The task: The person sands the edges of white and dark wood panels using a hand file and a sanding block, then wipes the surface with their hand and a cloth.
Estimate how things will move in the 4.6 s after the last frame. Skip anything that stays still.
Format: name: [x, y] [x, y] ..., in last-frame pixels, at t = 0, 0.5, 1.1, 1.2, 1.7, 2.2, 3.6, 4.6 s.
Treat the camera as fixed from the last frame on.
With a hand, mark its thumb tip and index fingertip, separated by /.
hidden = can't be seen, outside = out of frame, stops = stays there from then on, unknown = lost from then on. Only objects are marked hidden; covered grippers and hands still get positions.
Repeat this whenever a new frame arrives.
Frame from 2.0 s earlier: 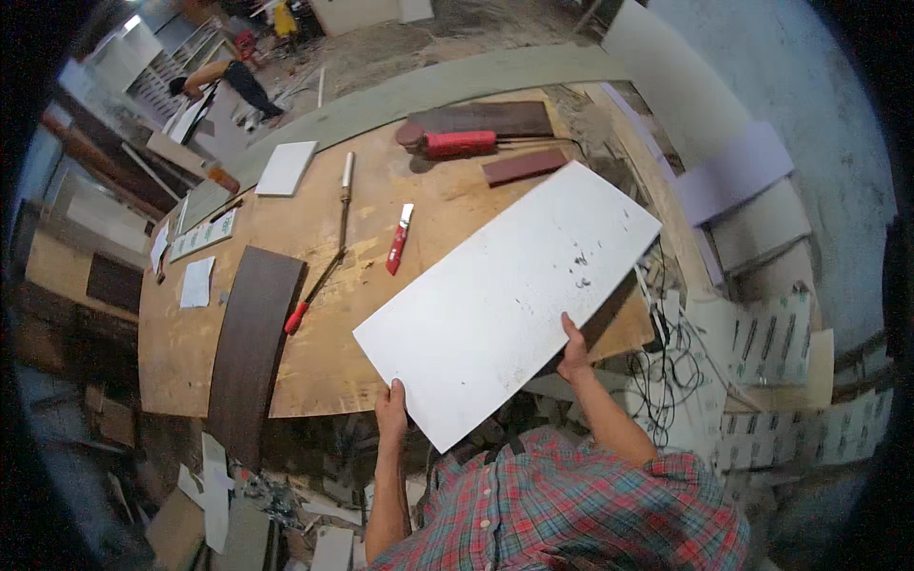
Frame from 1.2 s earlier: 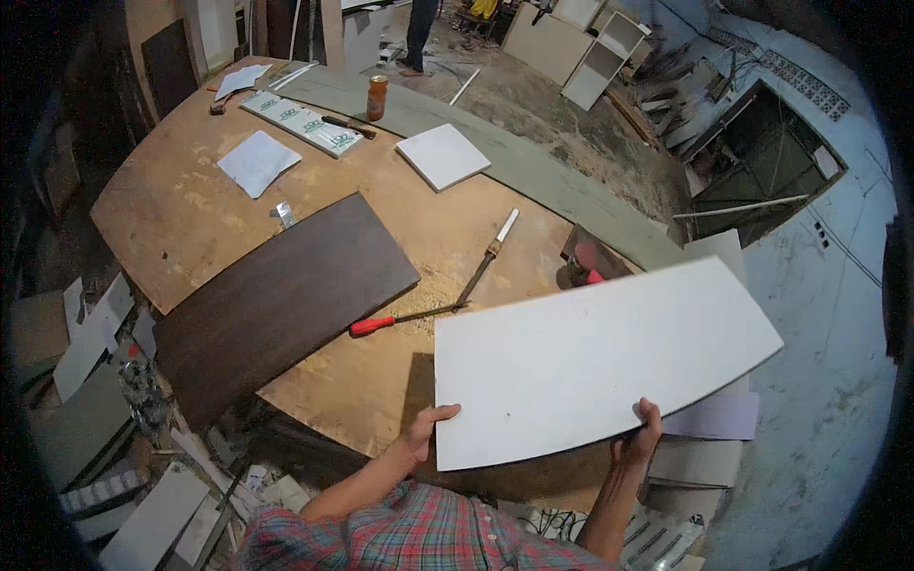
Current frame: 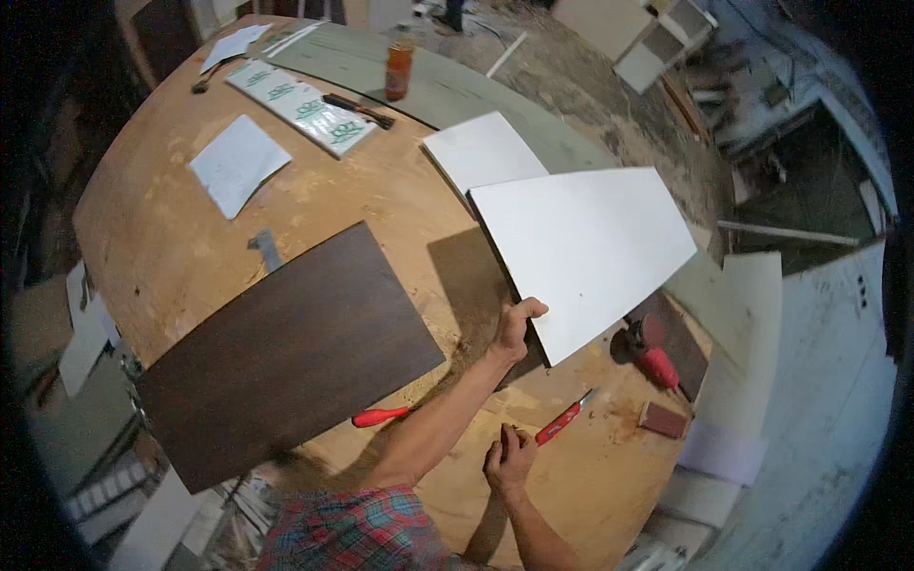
small white square panel: [483, 154] [483, 154] [483, 154] [483, 154] [482, 165] [483, 127] outside [553, 567]
left hand: [537, 306]/[541, 307] [510, 302]/[519, 297] [481, 312]/[470, 311] [477, 265]/[458, 253] [449, 162]/[433, 128] [425, 93]/[416, 99] [423, 540]/[453, 512] [525, 515]/[535, 509]
right hand: [499, 445]/[508, 427] [498, 448]/[505, 431] [496, 445]/[503, 428] [496, 445]/[503, 428] [489, 453]/[497, 434] [492, 448]/[499, 431] outside outside

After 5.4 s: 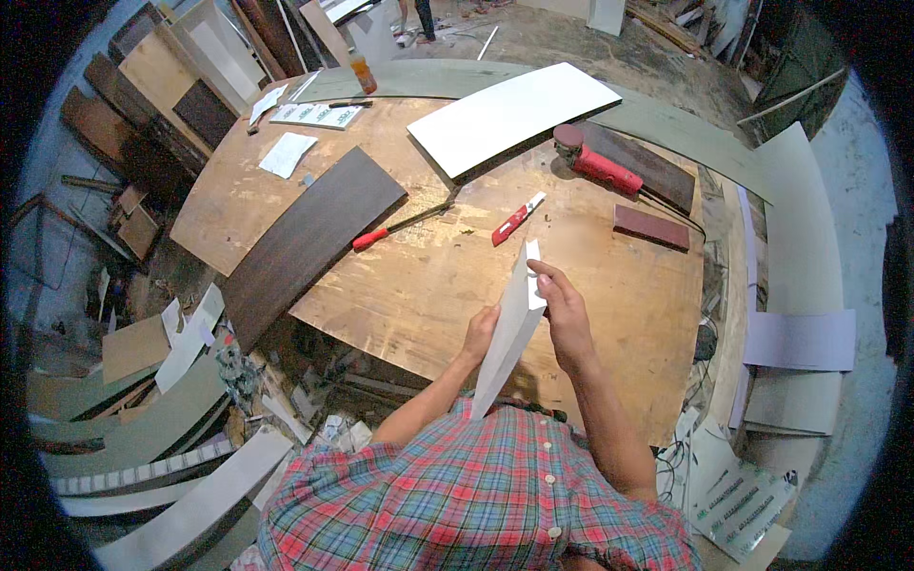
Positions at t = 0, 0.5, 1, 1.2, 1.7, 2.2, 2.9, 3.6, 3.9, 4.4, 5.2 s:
small white square panel: [510, 328] [506, 328] [500, 327] [495, 323] [485, 329] [484, 328] [484, 335] [463, 304] [459, 285] [497, 288] [493, 299]
left hand: [495, 306]/[503, 320] [493, 295]/[499, 289] [507, 269]/[503, 250] [502, 265]/[503, 247] [487, 251]/[507, 234] [476, 252]/[495, 242] [474, 261]/[497, 249] [422, 242]/[424, 257] [423, 237]/[423, 250] [514, 259]/[497, 263] [508, 287]/[500, 278]
right hand: [542, 279]/[529, 267] [533, 276]/[521, 268] [529, 275]/[515, 262] [537, 282]/[525, 269] [719, 499]/[695, 472] outside outside [628, 342]/[625, 328] [608, 368]/[610, 358] stops

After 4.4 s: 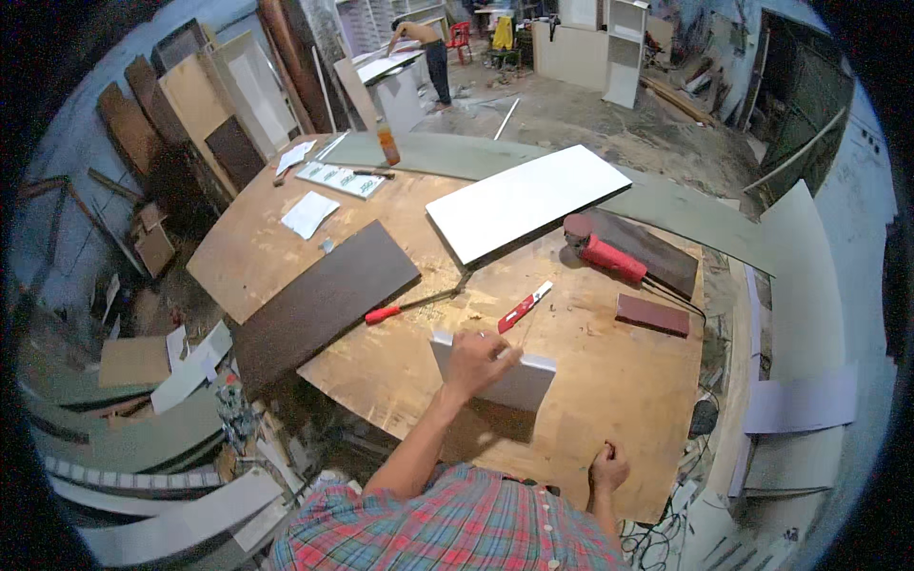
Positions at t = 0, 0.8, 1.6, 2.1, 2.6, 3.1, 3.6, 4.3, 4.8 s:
small white square panel: [500, 378] [495, 388] [494, 397] [483, 427] [477, 441] [470, 385] [499, 402] [555, 424] [558, 432]
left hand: [517, 352]/[501, 354] [510, 379]/[504, 368] [495, 395]/[495, 386] [475, 464]/[477, 452] [459, 475]/[456, 449] [419, 389]/[422, 377] [462, 432]/[457, 410] [505, 444]/[521, 422] [508, 441]/[524, 422]
right hand: [609, 450]/[609, 446] [606, 449]/[607, 448] [605, 446]/[607, 443] [607, 445]/[609, 444] [504, 478]/[500, 469] [543, 426]/[532, 422] [527, 431]/[524, 427] [589, 421]/[571, 415] [592, 425]/[579, 413]

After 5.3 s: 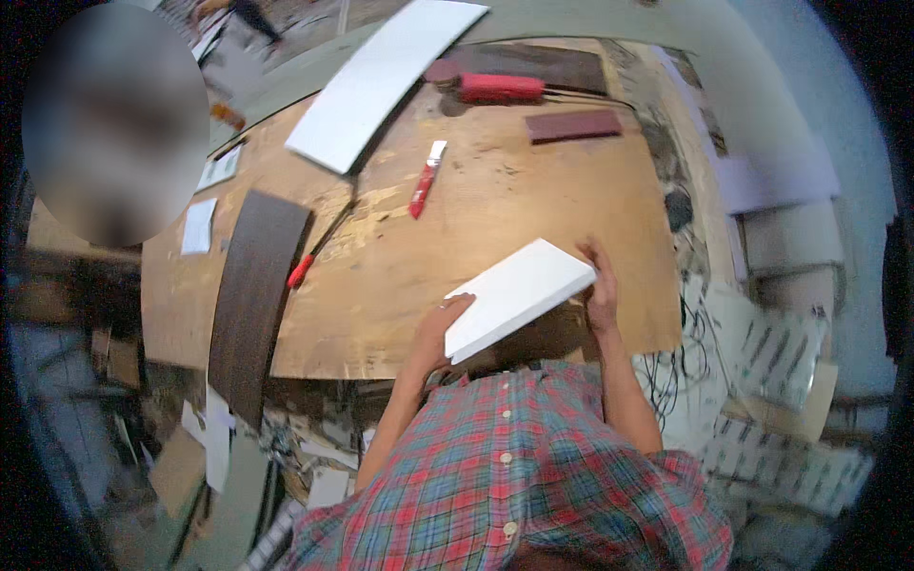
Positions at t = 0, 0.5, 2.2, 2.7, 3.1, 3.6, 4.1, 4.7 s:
small white square panel: [520, 297] [644, 403] [590, 360] [610, 361] [564, 327] [339, 207] [277, 149] [220, 404]
left hand: [468, 335]/[473, 298] [592, 401]/[622, 380] [552, 395]/[575, 363] [557, 392]/[579, 366] [512, 352]/[517, 331] [327, 258]/[337, 246] [275, 180]/[285, 173] [240, 429]/[242, 422]
right hand: [596, 263]/[584, 242] [648, 383]/[648, 369] [585, 350]/[591, 340] [596, 362]/[596, 352] [633, 367]/[617, 363] [601, 337]/[593, 337] [541, 302]/[551, 302] [524, 271]/[536, 272]

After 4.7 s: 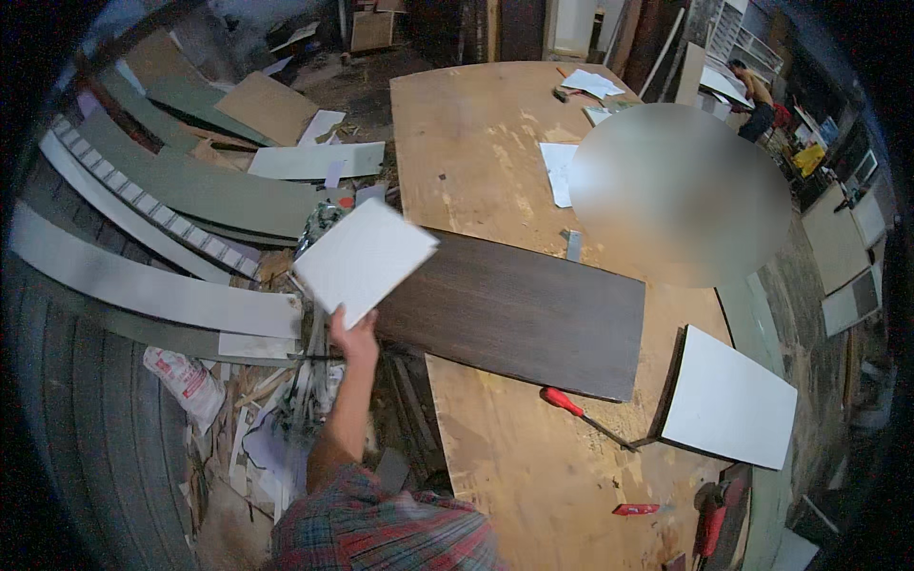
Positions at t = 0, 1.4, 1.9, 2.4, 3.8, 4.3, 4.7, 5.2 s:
large dark wood panel: [500, 311] [486, 302] [483, 311] [471, 349] [483, 350] [517, 400] [524, 541] outside
left hand: [340, 306]/[348, 296] [424, 330]/[423, 335] [422, 337]/[420, 348] [414, 386]/[421, 391] [334, 333]/[332, 339] [355, 273]/[365, 278] [475, 355]/[476, 352] [519, 461]/[505, 454]
right hand: outside [571, 531]/[571, 533] [572, 530]/[570, 531] [585, 529]/[580, 531] [558, 405]/[562, 407] [519, 487]/[518, 481] outside outside

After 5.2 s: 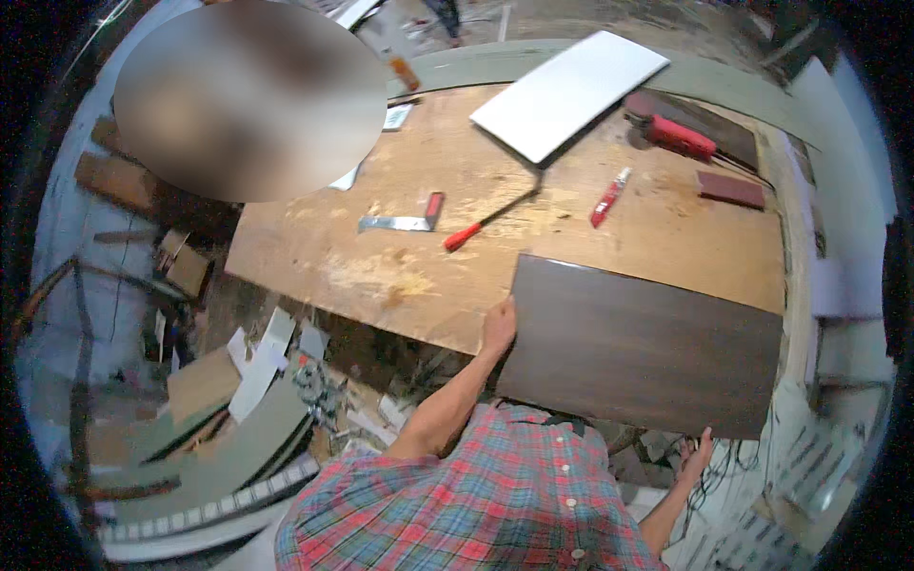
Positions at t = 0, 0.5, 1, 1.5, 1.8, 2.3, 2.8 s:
red-handled hand file: [490, 218] [490, 218] [490, 218] [520, 257] [596, 412] [645, 483] [583, 453]
left hand: [512, 297]/[510, 309] [529, 304]/[518, 302] [481, 250]/[473, 235] [499, 298]/[494, 298] [554, 418]/[560, 404] [580, 352]/[590, 324] [581, 307]/[591, 280]
right hand: [711, 429]/[704, 431] [712, 416]/[704, 422] [629, 418]/[630, 414] [538, 405]/[555, 395] [566, 410]/[567, 407] [616, 490]/[632, 480] [569, 482]/[572, 460]

